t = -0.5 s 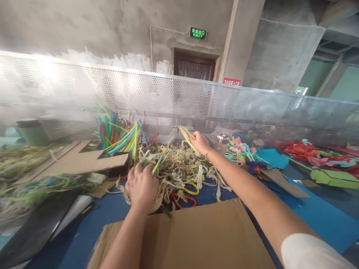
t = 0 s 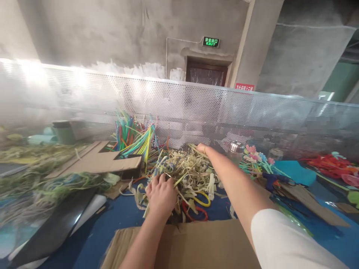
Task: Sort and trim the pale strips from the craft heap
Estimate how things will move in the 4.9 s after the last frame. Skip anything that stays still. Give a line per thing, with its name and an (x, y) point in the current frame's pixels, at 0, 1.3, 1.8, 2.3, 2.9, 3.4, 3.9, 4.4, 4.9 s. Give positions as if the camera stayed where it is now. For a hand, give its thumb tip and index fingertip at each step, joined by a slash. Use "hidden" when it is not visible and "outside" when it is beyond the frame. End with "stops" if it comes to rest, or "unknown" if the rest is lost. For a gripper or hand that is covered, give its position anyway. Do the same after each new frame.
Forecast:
wide pale corn husk: (196, 149) (196, 147) (187, 191) (181, 185) (155, 185) (157, 184) (159, 184) (160, 184) (162, 185)
thin green stem: hidden hidden hidden hidden (103, 177) (108, 176) (111, 174) (110, 172) (112, 170)
tangle of pale husk strips: (186, 173) (186, 173) (186, 173) (186, 173) (194, 167) (197, 165) (198, 171) (199, 167) (196, 168)
right hand: (193, 145)/(194, 144) (196, 142)/(196, 145) (180, 171)/(188, 173) (185, 175)/(183, 179) unknown

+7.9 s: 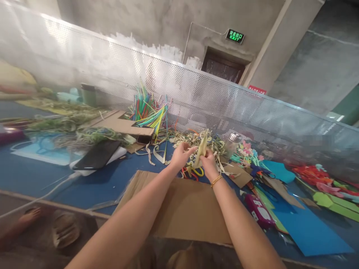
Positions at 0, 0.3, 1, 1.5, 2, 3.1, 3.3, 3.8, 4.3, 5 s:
wide pale corn husk: (201, 149) (193, 150) (192, 152) (190, 150) (184, 150) (199, 153) (197, 153) (200, 152) (204, 151) (197, 152)
left hand: (194, 149)/(189, 146) (197, 151)/(194, 149) (191, 157)/(190, 152) (192, 150)/(189, 149) (173, 137)/(171, 139) (198, 154)/(192, 155) (197, 153)/(192, 155) (192, 159)/(190, 157) (192, 157)/(191, 157) (198, 153)/(195, 151)
right hand: (199, 156)/(201, 153) (198, 151)/(198, 151) (200, 153)/(199, 153) (196, 154)/(195, 154) (194, 156)/(194, 157) (201, 152)/(201, 155) (201, 152)/(199, 154) (205, 149)/(204, 150) (201, 151)/(202, 151) (194, 155)/(195, 154)

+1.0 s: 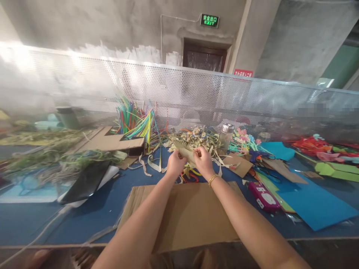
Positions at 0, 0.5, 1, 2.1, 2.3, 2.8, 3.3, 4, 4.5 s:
wide pale corn husk: (186, 153) (183, 152) (177, 154) (193, 154) (191, 154) (194, 152) (198, 150) (190, 153) (179, 155)
left hand: (186, 159)/(185, 154) (185, 153)/(182, 151) (162, 144)/(161, 146) (191, 156)/(187, 157) (190, 155)/(187, 157) (187, 161)/(185, 159) (187, 159)/(187, 159) (191, 154)/(188, 152) (167, 143)/(167, 146)
right hand: (194, 153)/(194, 153) (190, 155)/(189, 155) (188, 157)/(189, 159) (195, 151)/(196, 155) (195, 151)/(194, 154) (198, 148)/(198, 149) (195, 151)/(196, 150) (188, 157)/(190, 155) (187, 160)/(188, 163)

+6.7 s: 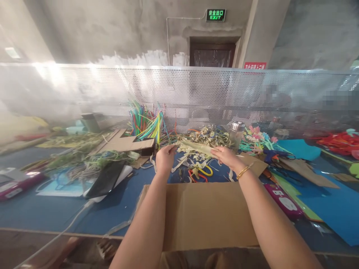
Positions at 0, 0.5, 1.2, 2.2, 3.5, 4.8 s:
wide pale corn husk: (199, 148) (200, 150) (198, 149) (187, 143) (163, 147) (152, 151)
red and yellow scissors: (200, 173) (200, 173) (200, 173) (200, 173) (196, 173) (194, 160)
left hand: (175, 149)/(177, 147) (178, 153)/(179, 156) (157, 150)/(159, 152) (197, 155)/(195, 154) (172, 143)/(172, 148) (163, 141)/(160, 143)
right hand: (210, 151)/(209, 154) (213, 149)/(212, 152) (215, 153)/(215, 156) (197, 151)/(196, 156) (202, 177)/(199, 168) (187, 161)/(189, 160)

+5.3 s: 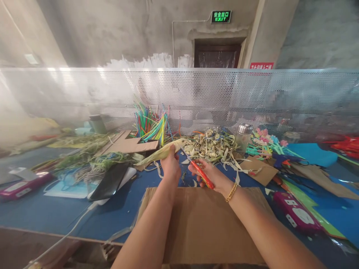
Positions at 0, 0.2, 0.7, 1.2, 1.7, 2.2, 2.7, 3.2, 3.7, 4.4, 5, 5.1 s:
wide pale corn husk: (162, 153) (165, 152) (162, 152) (167, 151) (166, 151) (164, 150) (169, 151) (170, 152) (182, 153) (205, 154) (200, 157) (204, 156)
red and yellow scissors: (198, 170) (198, 170) (192, 170) (191, 165) (190, 165) (189, 168) (190, 166) (193, 162) (221, 163) (235, 166) stops
left hand: (174, 145)/(171, 146) (174, 144)/(171, 146) (172, 146)/(169, 148) (178, 146)/(177, 148) (178, 146)/(177, 148) (173, 144)/(169, 145) (179, 145)/(180, 148) (181, 146)/(179, 148) (195, 155)/(190, 153) (205, 166)/(198, 163) (201, 161)/(197, 162) (200, 159)/(196, 161)
right hand: (187, 169)/(192, 167) (188, 168)/(192, 165) (184, 172)/(188, 166) (187, 170)/(190, 161) (186, 170)/(190, 163) (185, 171)/(189, 162) (187, 169)/(191, 161) (191, 164)/(195, 159) (222, 163)/(220, 161) (206, 157)/(207, 161) stops

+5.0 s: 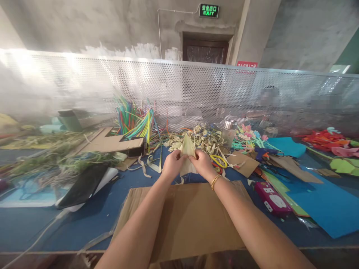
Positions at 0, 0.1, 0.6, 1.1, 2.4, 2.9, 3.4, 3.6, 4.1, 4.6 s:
wide pale corn husk: (187, 153) (191, 152) (191, 154) (203, 151) (191, 153) (211, 146) (192, 151) (190, 152) (194, 153) (198, 149)
narrow pale husk strips: hidden hidden hidden (178, 153) (180, 155) (163, 145) (179, 151) (179, 153) (179, 155) (175, 150)
left hand: (188, 157)/(184, 158) (187, 156)/(183, 157) (189, 159)/(185, 161) (180, 150)/(178, 151) (191, 157)/(185, 161) (164, 143)/(164, 142) (190, 155)/(187, 156) (192, 157)/(186, 158) (191, 159)/(187, 160) (180, 150)/(178, 155)
right hand: (191, 157)/(192, 159) (192, 155)/(193, 156) (189, 157)/(190, 156) (200, 151)/(202, 152) (190, 157)/(191, 159) (206, 148)/(207, 148) (191, 156)/(192, 157) (190, 156)/(191, 158) (193, 154)/(195, 156) (194, 152)/(195, 153)

